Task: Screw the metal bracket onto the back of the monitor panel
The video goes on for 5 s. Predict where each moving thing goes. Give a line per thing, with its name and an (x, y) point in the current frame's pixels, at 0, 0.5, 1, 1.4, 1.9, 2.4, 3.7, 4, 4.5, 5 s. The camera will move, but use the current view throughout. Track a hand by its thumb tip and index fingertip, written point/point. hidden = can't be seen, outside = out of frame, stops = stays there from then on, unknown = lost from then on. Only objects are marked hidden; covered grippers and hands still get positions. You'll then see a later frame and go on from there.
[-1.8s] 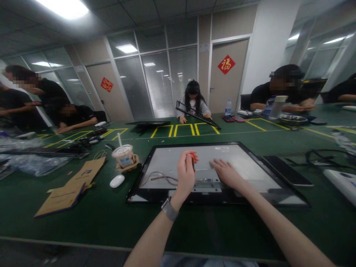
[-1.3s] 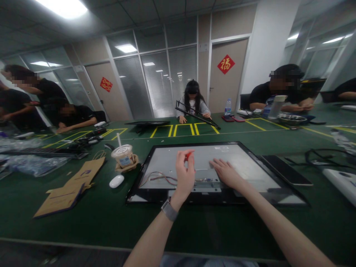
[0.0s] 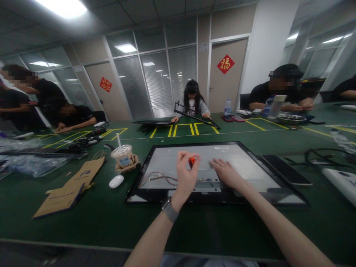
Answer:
left hand: (198, 158)/(199, 157) (197, 157)/(198, 156) (197, 158)/(199, 155) (191, 156)/(198, 154) (190, 156)/(196, 151) (192, 156)/(197, 154) (194, 156)/(196, 157) (189, 155)/(195, 156) (189, 155)/(196, 155) (186, 155)/(194, 155)

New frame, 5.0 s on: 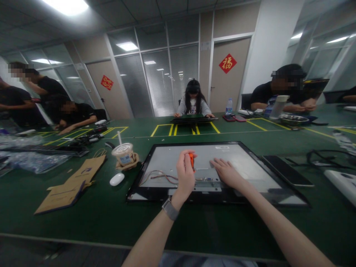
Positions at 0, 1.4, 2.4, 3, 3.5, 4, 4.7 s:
left hand: (187, 154)/(194, 154) (196, 156)/(198, 156) (197, 157)/(199, 155) (196, 156)/(199, 152) (193, 156)/(197, 149) (193, 157)/(199, 154) (197, 157)/(198, 154)

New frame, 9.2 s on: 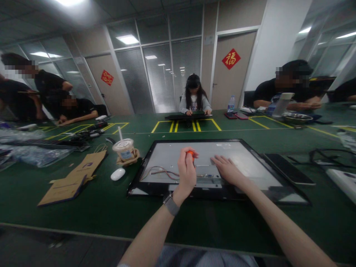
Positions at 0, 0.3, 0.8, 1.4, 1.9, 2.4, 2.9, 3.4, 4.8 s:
left hand: (189, 152)/(196, 153) (195, 151)/(198, 152) (195, 152)/(198, 151) (196, 152)/(198, 152) (195, 152)/(199, 151) (194, 151)/(199, 149) (196, 151)/(199, 150) (191, 150)/(197, 146) (194, 152)/(198, 149)

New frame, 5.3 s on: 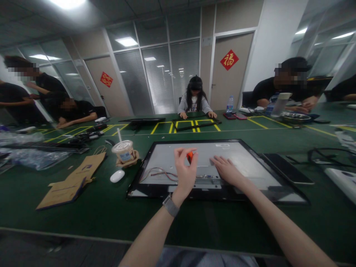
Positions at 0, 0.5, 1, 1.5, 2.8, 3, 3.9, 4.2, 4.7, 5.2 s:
orange-handled screwdriver: (190, 157) (191, 157) (192, 156) (193, 156) (193, 158) (193, 158) (197, 153) (198, 157) (205, 163) (208, 162)
left hand: (195, 153)/(196, 150) (196, 154)/(195, 149) (195, 153)/(198, 149) (191, 153)/(197, 149) (197, 153)/(199, 154) (189, 151)/(197, 151) (199, 156)/(199, 143) (201, 155)/(195, 147) (208, 162)/(202, 153) (210, 163)/(208, 153)

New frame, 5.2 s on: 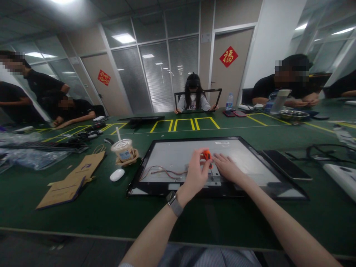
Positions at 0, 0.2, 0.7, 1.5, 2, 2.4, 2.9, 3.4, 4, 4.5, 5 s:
left hand: (210, 160)/(208, 151) (211, 160)/(210, 150) (207, 158)/(211, 151) (211, 160)/(213, 154) (209, 158)/(209, 155) (203, 155)/(208, 151) (203, 154)/(208, 148) (202, 154)/(207, 148) (204, 155)/(209, 149) (205, 157)/(212, 149) (206, 157)/(211, 150)

